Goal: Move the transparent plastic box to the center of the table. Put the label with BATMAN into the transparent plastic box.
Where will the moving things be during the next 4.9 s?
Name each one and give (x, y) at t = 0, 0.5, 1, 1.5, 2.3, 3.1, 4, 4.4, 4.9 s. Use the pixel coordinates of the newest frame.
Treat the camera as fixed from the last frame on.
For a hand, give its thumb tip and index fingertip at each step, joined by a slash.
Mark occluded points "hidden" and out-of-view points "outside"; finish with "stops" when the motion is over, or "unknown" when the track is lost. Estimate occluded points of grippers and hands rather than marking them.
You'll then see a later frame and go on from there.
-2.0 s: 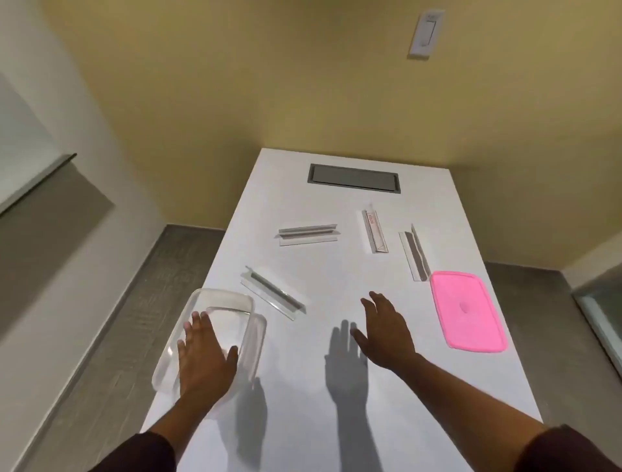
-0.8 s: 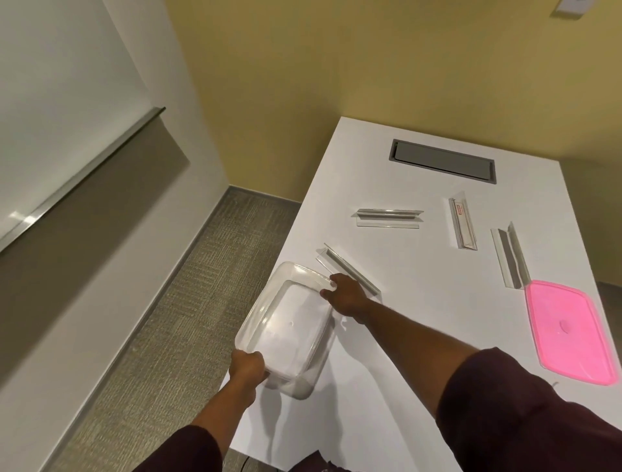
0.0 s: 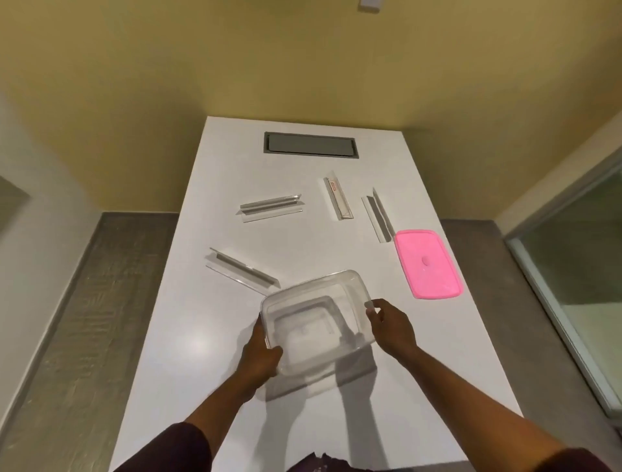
transparent plastic box: (318, 324) (349, 357) (351, 359) stops
BATMAN label holder: (243, 271) (243, 271) (243, 271) (243, 271) (243, 271) (251, 264) (325, 310) (356, 328) (356, 363)
left hand: (278, 353)/(272, 310) (302, 378)/(307, 341) (304, 377)/(308, 345) (306, 352)/(298, 344) (229, 257)/(221, 254) (220, 259)/(220, 250) (294, 324)/(287, 299) (327, 339)/(319, 320) (332, 378)/(322, 348)
right hand: (370, 307)/(368, 309) (404, 362)/(399, 350) (406, 365)/(399, 346) (395, 349)/(406, 336) (299, 268)/(303, 279) (283, 271)/(281, 270) (372, 315)/(366, 297) (399, 331)/(399, 305) (391, 363)/(381, 337)

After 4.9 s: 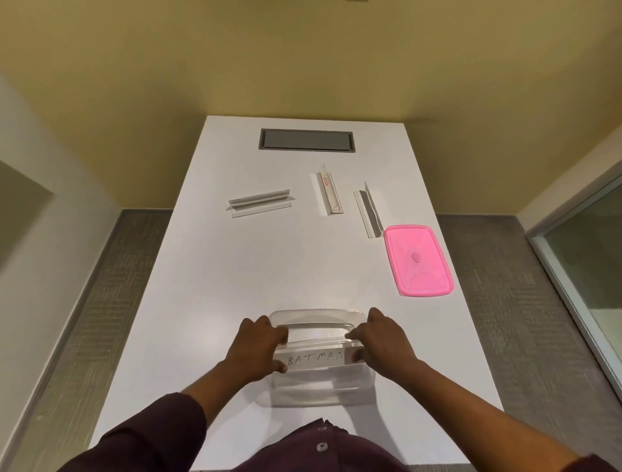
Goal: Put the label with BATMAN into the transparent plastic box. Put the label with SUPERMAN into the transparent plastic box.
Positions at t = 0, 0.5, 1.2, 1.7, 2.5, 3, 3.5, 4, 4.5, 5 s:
BATMAN label holder: (318, 356) (314, 370) (316, 375) stops
SUPERMAN label holder: (260, 202) (260, 202) (260, 202) (260, 202) (260, 202) (260, 202) (260, 202) (256, 203) (275, 219) (302, 253)
left hand: (289, 370)/(283, 340) (270, 362)/(271, 356) (273, 366)/(276, 359) (281, 376)/(280, 358) (273, 283)/(271, 290) (238, 265)/(226, 250) (238, 264)/(228, 246) (236, 267)/(226, 248) (233, 269)/(226, 251) (259, 240)/(258, 228)
right hand: (352, 357)/(345, 331) (356, 376)/(354, 356) (358, 371)/(355, 359) (356, 373)/(354, 360) (326, 288)/(331, 296) (305, 229)/(302, 235) (286, 183)/(292, 192) (286, 197)/(286, 194) (305, 212)/(310, 203) (340, 249)/(345, 238)

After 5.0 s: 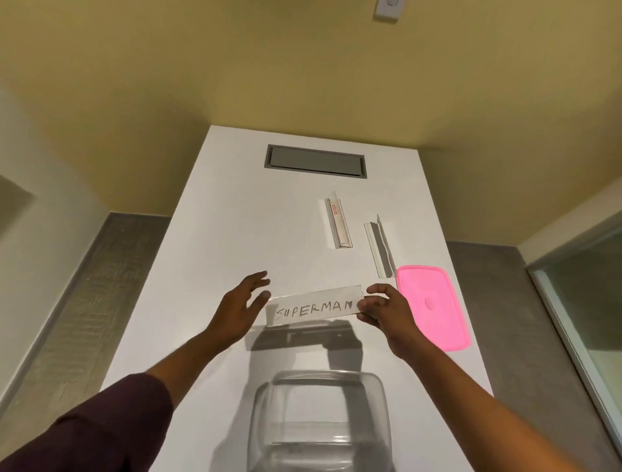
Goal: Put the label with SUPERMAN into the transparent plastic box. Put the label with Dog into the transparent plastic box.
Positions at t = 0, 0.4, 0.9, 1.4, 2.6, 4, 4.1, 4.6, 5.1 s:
SUPERMAN label holder: (315, 307) (332, 359) (336, 399) (326, 425) (321, 456) stops
left hand: (268, 293)/(267, 275) (307, 390)/(306, 340) (307, 422)/(308, 383) (300, 433)/(307, 397) (287, 450)/(289, 434) (296, 332)/(297, 314) (290, 321)/(287, 301) (281, 300)/(274, 276) (279, 302)/(274, 277)
right hand: (360, 308)/(367, 294) (380, 362)/(390, 354) (373, 408)/(375, 362) (358, 436)/(347, 398) (358, 453)/(344, 429) (352, 322)/(354, 311) (353, 301)/(355, 293) (346, 238)/(356, 233) (348, 235)/(344, 239)

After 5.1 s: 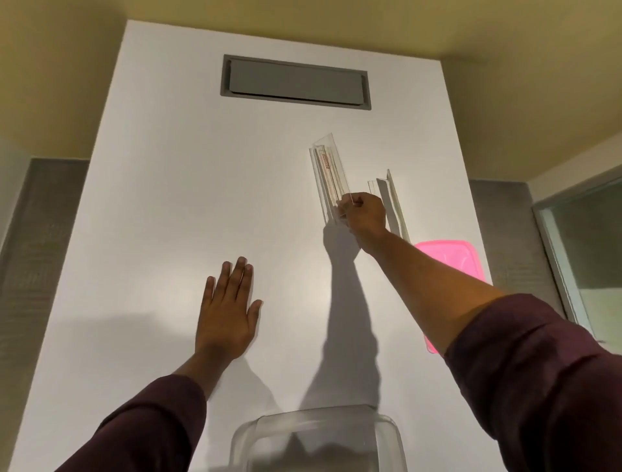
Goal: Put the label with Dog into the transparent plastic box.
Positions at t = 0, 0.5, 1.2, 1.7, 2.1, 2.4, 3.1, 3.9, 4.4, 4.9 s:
Dog label holder: (331, 177) (332, 242) (341, 381) (332, 437) (334, 461) (331, 466) (321, 451) (319, 445) (319, 451) (312, 448)
left hand: (254, 302)/(245, 268) (253, 307)/(246, 266) (296, 398)/(305, 364) (284, 468)/(293, 430) outside/(300, 460) outside/(302, 464) outside/(282, 462) (261, 471)/(282, 446) (289, 463)/(292, 445) (268, 400)/(271, 398)
right hand: (345, 202)/(340, 206) (365, 258)/(357, 254) (404, 382)/(380, 386) (400, 420)/(401, 432) outside/(369, 445) outside/(359, 443) (374, 456)/(353, 432) (367, 448)/(353, 431) (347, 455)/(341, 423) (360, 401)/(359, 398)

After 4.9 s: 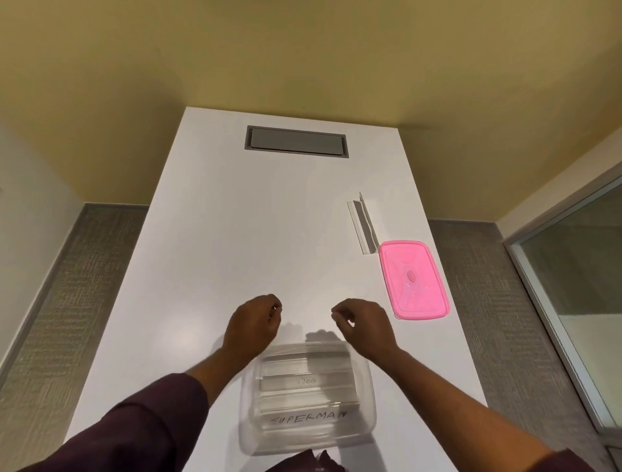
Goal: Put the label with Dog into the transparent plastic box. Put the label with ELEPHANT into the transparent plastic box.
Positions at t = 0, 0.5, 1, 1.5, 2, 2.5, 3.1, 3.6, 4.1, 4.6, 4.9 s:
ELEPHANT label holder: (363, 225) (363, 225) (363, 225) (357, 230) (335, 271) (347, 299) (318, 308) (322, 336) (318, 373) (322, 385) (321, 384)
left hand: (276, 310)/(278, 311) (263, 283)/(260, 267) (271, 285)/(264, 262) (270, 283)/(262, 263) (300, 283)/(309, 240) (310, 308)/(323, 275) (290, 312)/(294, 294) (297, 326)/(306, 307) (297, 364)/(303, 342) (286, 375)/(291, 370) (286, 373)/(291, 368)
right hand: (336, 315)/(335, 315) (363, 247)/(363, 245) (370, 230)/(377, 223) (365, 240)/(368, 245) (343, 280)/(336, 281) (353, 310)/(342, 315) (345, 319)/(356, 277) (341, 342)/(337, 307) (339, 375)/(333, 345) (351, 375)/(338, 363) (350, 373)/(340, 371)

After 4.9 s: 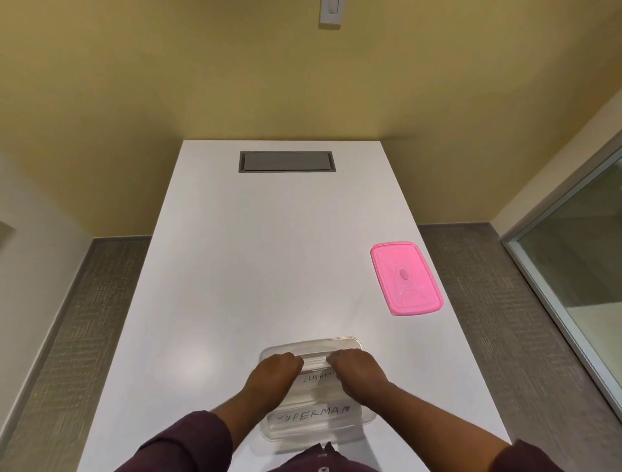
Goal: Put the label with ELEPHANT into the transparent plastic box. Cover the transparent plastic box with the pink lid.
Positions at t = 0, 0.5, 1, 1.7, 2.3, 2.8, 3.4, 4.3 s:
transparent plastic box: (315, 385) (315, 385) (315, 385) (315, 385) (315, 361) (311, 333) (298, 344) (298, 344)
ELEPHANT label holder: (317, 375) (313, 377) (314, 376) (308, 326) stops
left hand: (287, 373)/(292, 368) (278, 375)/(286, 369) (278, 376)/(286, 369) (262, 366)/(253, 348) (260, 350)/(261, 353) (259, 325)/(261, 317) (268, 316)/(250, 304) (277, 324)/(253, 314)
right hand: (348, 369)/(339, 369) (343, 370)/(336, 370) (338, 370)/(328, 356) (361, 360)/(368, 342) (365, 351)/(370, 363) (357, 318)/(363, 328) (393, 307)/(394, 302) (417, 303)/(413, 302)

